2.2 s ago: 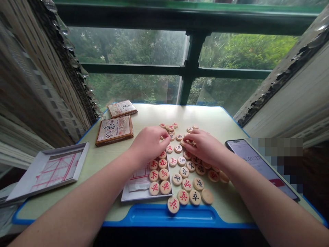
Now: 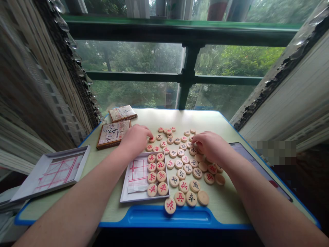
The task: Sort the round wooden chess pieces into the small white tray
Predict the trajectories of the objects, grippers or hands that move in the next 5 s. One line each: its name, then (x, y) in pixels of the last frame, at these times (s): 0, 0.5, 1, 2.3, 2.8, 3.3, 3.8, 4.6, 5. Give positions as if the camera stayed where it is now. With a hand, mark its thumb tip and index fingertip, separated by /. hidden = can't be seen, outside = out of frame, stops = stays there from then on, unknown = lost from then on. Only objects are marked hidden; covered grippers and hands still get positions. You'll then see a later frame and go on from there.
left hand: (143, 138)/(153, 139) (153, 138)/(153, 139) (153, 137)/(152, 135) (150, 137)/(151, 136) (152, 132)/(152, 131) (155, 135)/(155, 133) stops
right hand: (199, 141)/(192, 143) (197, 133)/(196, 134) (196, 133)/(197, 136) (199, 132)/(196, 134) (200, 135)/(192, 131) (198, 134)/(193, 132) (205, 141)/(199, 138) (210, 151)/(215, 155) (212, 149)/(211, 152)

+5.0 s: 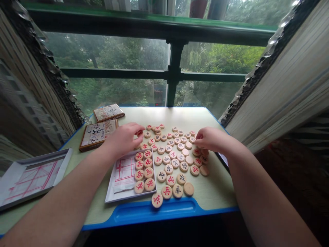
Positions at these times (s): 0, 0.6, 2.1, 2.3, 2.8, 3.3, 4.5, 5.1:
small white tray: (132, 176) (132, 176) (132, 176) (132, 176) (132, 176) (132, 176) (132, 176) (127, 168)
left hand: (144, 134)/(145, 131) (145, 135)/(146, 134) (145, 136)/(146, 134) (144, 135)/(146, 133) (144, 135)/(146, 133) (144, 135)/(146, 134) (147, 154)/(146, 151) (150, 142)/(148, 139)
right hand: (198, 142)/(197, 145) (198, 137)/(195, 136) (192, 152)/(191, 149) (192, 153)/(189, 150) (188, 156)/(188, 152) (191, 164)/(190, 162) (199, 160)/(194, 162) (216, 178)/(220, 179)

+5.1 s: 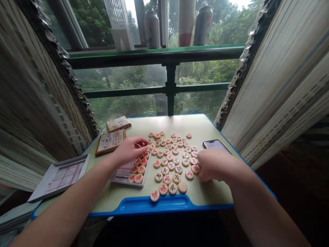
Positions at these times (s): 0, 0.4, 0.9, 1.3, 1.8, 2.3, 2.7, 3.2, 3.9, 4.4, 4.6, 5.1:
round wooden piece with red cross-shaped character: (182, 187) (182, 187) (182, 187) (182, 187) (181, 189) (177, 191) (171, 188) (171, 188) (171, 188) (171, 188) (171, 189) (172, 184)
round wooden chess piece: (201, 176) (195, 172) (195, 171) (192, 170) hidden hidden hidden hidden hidden hidden hidden hidden
left hand: (149, 147)/(149, 145) (146, 153)/(148, 139) (146, 157)/(151, 146) (143, 151)/(148, 143) (144, 151)/(148, 142) (143, 151)/(147, 143) (143, 151)/(147, 143) (144, 151)/(148, 143) (145, 152)/(148, 144) (145, 150)/(148, 143) (144, 147)/(146, 142) (138, 140)/(139, 137)
right hand: (206, 177)/(209, 178) (201, 175)/(200, 174) (195, 166)/(193, 171) (193, 168)/(191, 166) (182, 189)/(182, 189) (189, 191)/(181, 186) (199, 178)/(200, 181) (190, 181)/(188, 171) (187, 178)/(188, 174) (191, 182)/(187, 176) (184, 187)/(185, 180) (185, 188)/(181, 185)

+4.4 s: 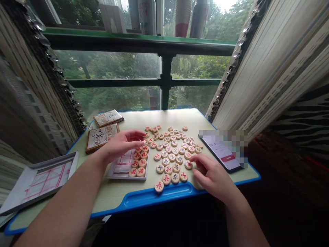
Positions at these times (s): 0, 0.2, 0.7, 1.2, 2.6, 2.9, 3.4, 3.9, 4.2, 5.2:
small white tray: (129, 163) (129, 163) (129, 163) (129, 163) (132, 170) (133, 171) (133, 172) (133, 172) (133, 172) (132, 167)
round wooden piece with red cross-shaped character: (184, 176) (183, 175) (182, 170) (183, 167) stops
left hand: (147, 142)/(147, 136) (145, 139)/(145, 134) (138, 132)/(137, 130) (138, 138)/(135, 136) (139, 145)/(141, 137) (140, 148)/(142, 144) (143, 155)/(144, 153) (141, 152)/(140, 149) (141, 150)/(141, 148) (142, 153)/(143, 148)
right hand: (194, 169)/(189, 164) (188, 174)/(188, 168) (188, 174)/(184, 173) (187, 173)/(188, 173) (185, 170)/(185, 168) (187, 171)/(186, 169) (192, 127)/(184, 125) (186, 128)/(180, 124) (166, 130)/(160, 130) (176, 140)/(169, 136)

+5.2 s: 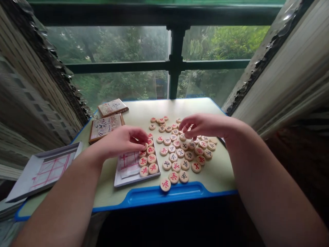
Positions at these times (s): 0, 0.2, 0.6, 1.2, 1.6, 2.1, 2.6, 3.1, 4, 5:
left hand: (148, 148)/(148, 142) (149, 149)/(150, 143) (150, 145)/(151, 140) (148, 146)/(150, 140) (148, 145)/(149, 139) (147, 144)/(150, 137) (147, 142)/(148, 134) (144, 149)/(144, 142) (140, 146)/(143, 138) (141, 163)/(142, 155)
right hand: (186, 134)/(178, 130) (197, 147)/(184, 142) (195, 146)/(191, 147) (203, 164)/(195, 158) (196, 172)/(186, 165) (193, 176)/(185, 171) (194, 173)/(189, 170) (194, 172)/(188, 169) (196, 170)/(190, 165) (207, 160)/(199, 150)

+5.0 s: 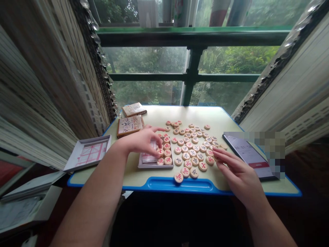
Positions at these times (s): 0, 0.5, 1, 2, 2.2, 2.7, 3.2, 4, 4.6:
round wooden piece with red character: (178, 177) (178, 177) (178, 177) (178, 177) (178, 177) (178, 177) (176, 177) (167, 136) (162, 138)
left hand: (159, 157)/(160, 151) (160, 163)/(161, 156) (161, 158)/(158, 155) (159, 149)/(162, 133) (158, 150)/(163, 135) (159, 126)/(159, 127) (160, 125)/(156, 127) (169, 140)/(170, 138) (163, 139)/(160, 137)
right hand: (217, 161)/(211, 152) (211, 165)/(209, 158) (168, 141)/(165, 140) (162, 149)/(157, 153) (162, 149)/(158, 153) (188, 173)/(181, 172) (182, 176)/(179, 178) (168, 140)/(167, 138) (187, 168)/(181, 170)

